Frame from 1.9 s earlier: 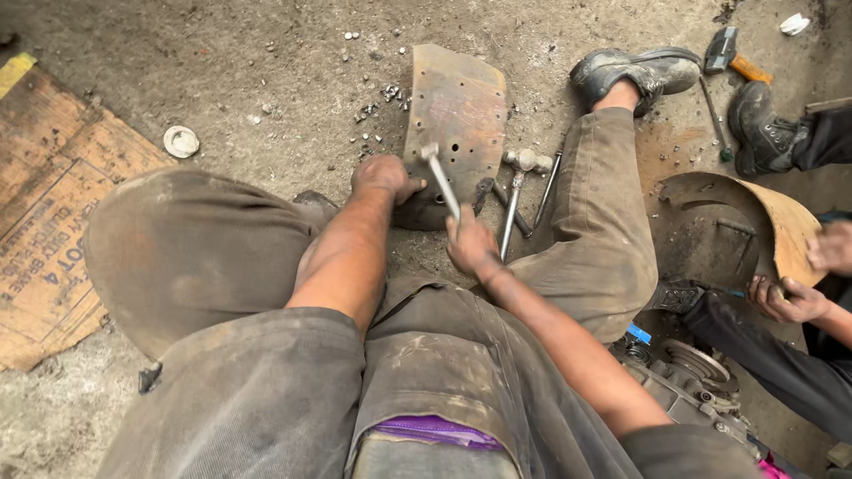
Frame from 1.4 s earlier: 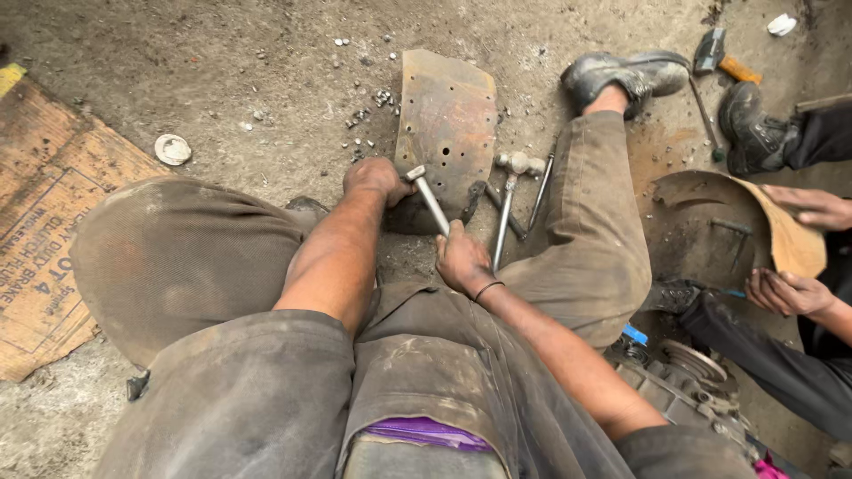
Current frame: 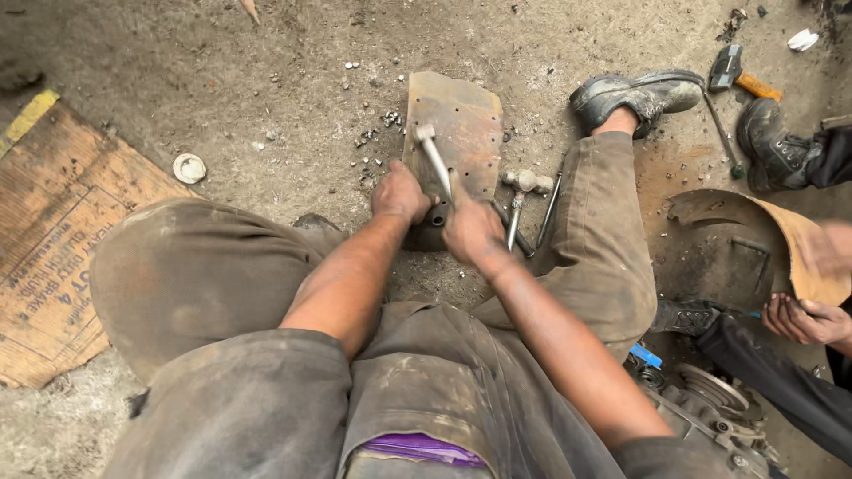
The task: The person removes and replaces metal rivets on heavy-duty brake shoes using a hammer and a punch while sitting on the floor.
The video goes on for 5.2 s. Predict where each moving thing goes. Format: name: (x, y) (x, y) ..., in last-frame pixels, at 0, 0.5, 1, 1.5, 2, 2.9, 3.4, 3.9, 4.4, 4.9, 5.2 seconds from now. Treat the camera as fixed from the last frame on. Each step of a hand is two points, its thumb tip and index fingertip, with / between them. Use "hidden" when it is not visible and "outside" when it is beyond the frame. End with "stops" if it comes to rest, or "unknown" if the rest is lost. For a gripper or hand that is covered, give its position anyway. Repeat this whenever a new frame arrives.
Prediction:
shiny silver long bolt: (439, 166) (444, 118) (446, 99) (455, 96) (456, 100) (482, 119) (494, 130) (487, 115) (489, 115) (494, 111) (488, 93)
left hand: (434, 201)/(398, 172) (437, 198)/(396, 172) (440, 201)/(394, 171) (440, 202)/(395, 175) (439, 203)/(390, 172) (438, 206)/(393, 178) (415, 191)/(446, 154) (422, 191)/(446, 155) (432, 187)/(444, 153) stops
right hand: (453, 201)/(456, 161) (455, 160)/(456, 125) (461, 135)/(459, 124) (471, 127)/(473, 115) (468, 128)/(471, 122) (498, 157)/(495, 153) (517, 168)/(511, 141) (507, 147)/(494, 129) (510, 143)/(506, 137) (512, 142)/(497, 127) (504, 120)/(491, 102)

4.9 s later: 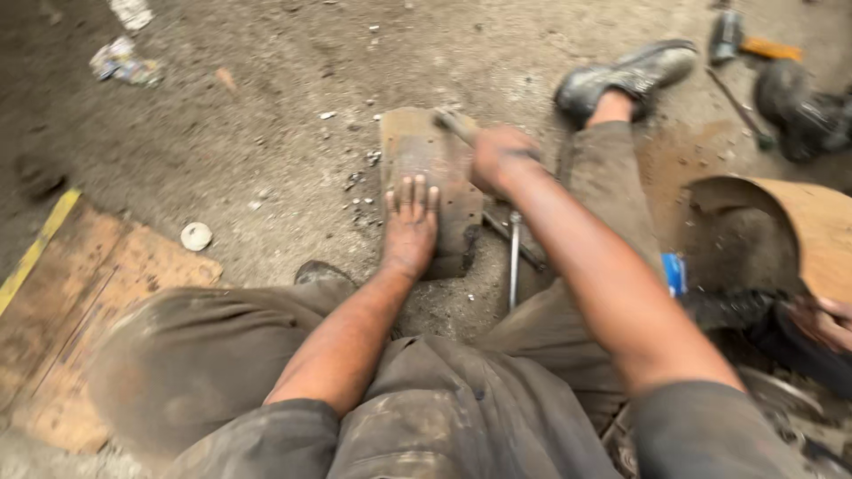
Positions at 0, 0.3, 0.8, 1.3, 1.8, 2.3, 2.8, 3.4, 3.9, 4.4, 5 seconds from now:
shiny silver long bolt: (466, 133) (457, 118) (452, 120) (472, 125) (465, 124) (489, 179) (487, 194) (463, 197) (456, 218) (448, 229) (439, 232)
left hand: (423, 221)/(433, 185) (425, 219)/(433, 183) (431, 215)/(436, 180) (431, 219)/(440, 182) (425, 223)/(434, 182) (427, 216)/(443, 178) (417, 218)/(397, 174) (407, 229)/(385, 204) (408, 231)/(376, 205) (401, 230)/(379, 207) (401, 235)/(376, 208)
right hand: (490, 159)/(475, 147) (478, 140)/(464, 124) (475, 139)/(473, 128) (496, 159)/(492, 148) (489, 155)/(487, 144) (509, 231)/(512, 188) (503, 251)/(509, 208) (480, 257)/(487, 208) (484, 266)/(480, 220) (476, 268)/(476, 251) (466, 263)/(469, 254)

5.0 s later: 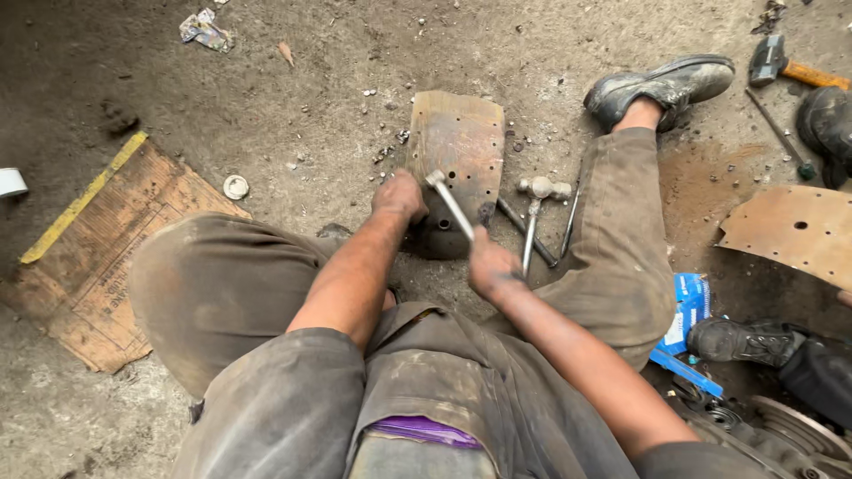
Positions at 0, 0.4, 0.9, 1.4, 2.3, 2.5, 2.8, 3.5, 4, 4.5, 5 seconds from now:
shiny silver long bolt: (455, 210) (474, 223) (455, 216) (439, 195) (438, 169) (442, 194) (436, 161) (450, 187) (451, 185) (455, 203) (463, 198)
left hand: (419, 207)/(399, 178) (415, 206)/(399, 176) (420, 209)/(408, 182) (423, 205)/(412, 193) stops
right hand: (477, 243)/(480, 237) (499, 247)/(502, 249) (483, 250)/(485, 243) (473, 237)/(475, 228) (460, 222)/(467, 207) (463, 236)/(468, 225) (457, 213)/(462, 198) (468, 233)/(474, 216) (471, 230)/(475, 213) (478, 248)/(483, 232) (486, 245)/(489, 229)

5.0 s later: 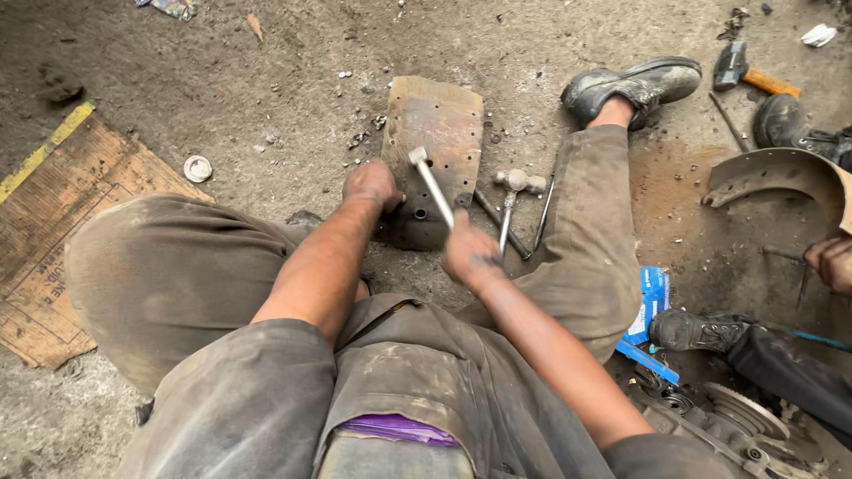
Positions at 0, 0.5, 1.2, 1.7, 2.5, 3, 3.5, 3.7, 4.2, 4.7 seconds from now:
shiny silver long bolt: (435, 192) (444, 167) (447, 129) (449, 142) (434, 115) (429, 117) (431, 125) (435, 147) (448, 156) (456, 149)
right hand: (457, 240)/(461, 224) (463, 220)/(471, 203) (466, 179)/(468, 153) (481, 180)/(469, 148) (459, 153)/(451, 131) (455, 156)/(444, 123) (457, 175)/(452, 150) (462, 193)/(456, 154) (478, 195)/(468, 161) (479, 189)/(474, 156)

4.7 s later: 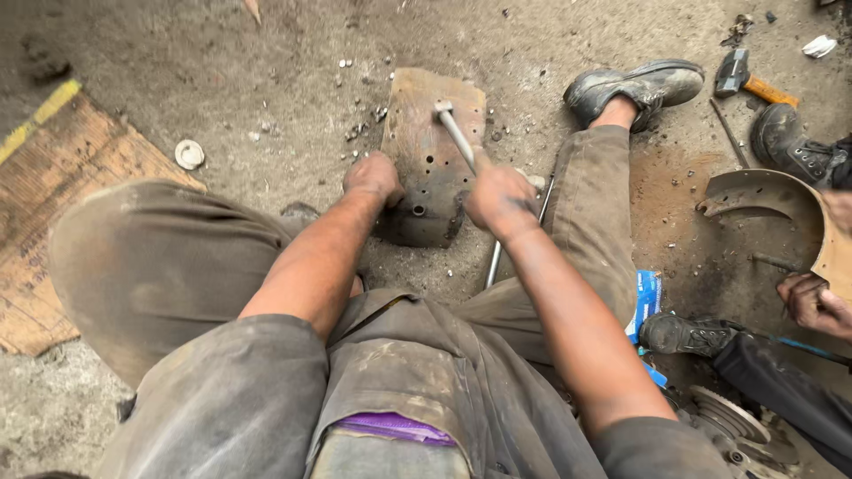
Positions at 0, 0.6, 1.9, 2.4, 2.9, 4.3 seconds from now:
rusty curved brake shoe: (431, 156) (430, 153) (429, 154) (479, 158) (474, 159) (432, 147)
shiny silver long bolt: (461, 141) (456, 111) (480, 169) (555, 140) (499, 166) (477, 189)
left hand: (395, 195)/(382, 182) (393, 193)/(382, 181) (397, 191)/(381, 179) (461, 192)/(453, 178) (456, 201)/(430, 187) (405, 129)/(386, 141)
right hand: (482, 183)/(479, 149) (479, 158)/(483, 134) (494, 222)/(501, 189) (509, 180)/(507, 192) (484, 209)/(486, 211) (464, 217)/(461, 220)

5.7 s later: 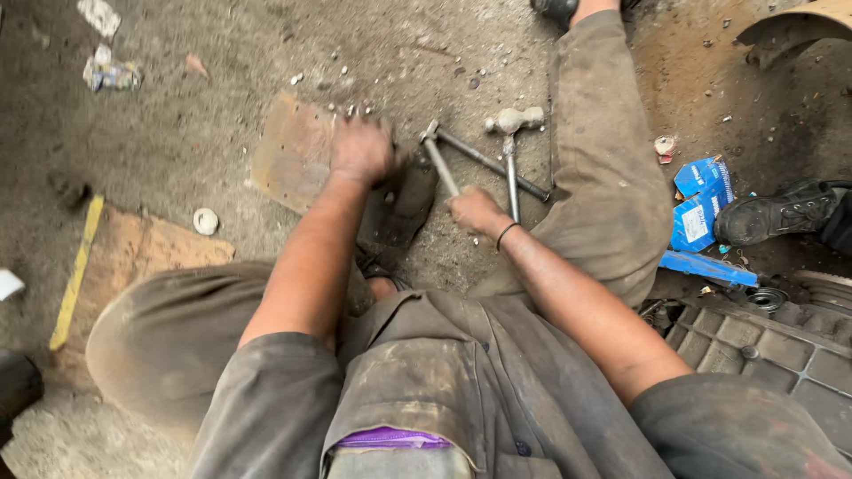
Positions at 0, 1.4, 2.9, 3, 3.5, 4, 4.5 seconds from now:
rusty curved brake shoe: (343, 173) (340, 130) (352, 146) (361, 145) (412, 150) stops
shiny silver long bolt: (442, 168) (550, 141) (548, 160) stops
dark steel long bolt: (491, 164) (491, 164) (467, 146) (461, 148) (477, 141) (453, 188) (432, 196)
left hand: (401, 147)/(377, 128) (331, 83)/(310, 72) (309, 96)/(305, 119) (317, 94)/(311, 117) (362, 140)/(371, 158) (411, 173)/(365, 163) (446, 224)/(452, 199)
right hand: (452, 206)/(457, 212) (525, 185)/(530, 183) (472, 167)/(470, 167) (458, 162)/(460, 160) (469, 148)/(472, 140) (462, 174)/(465, 158) (472, 196)/(461, 158)

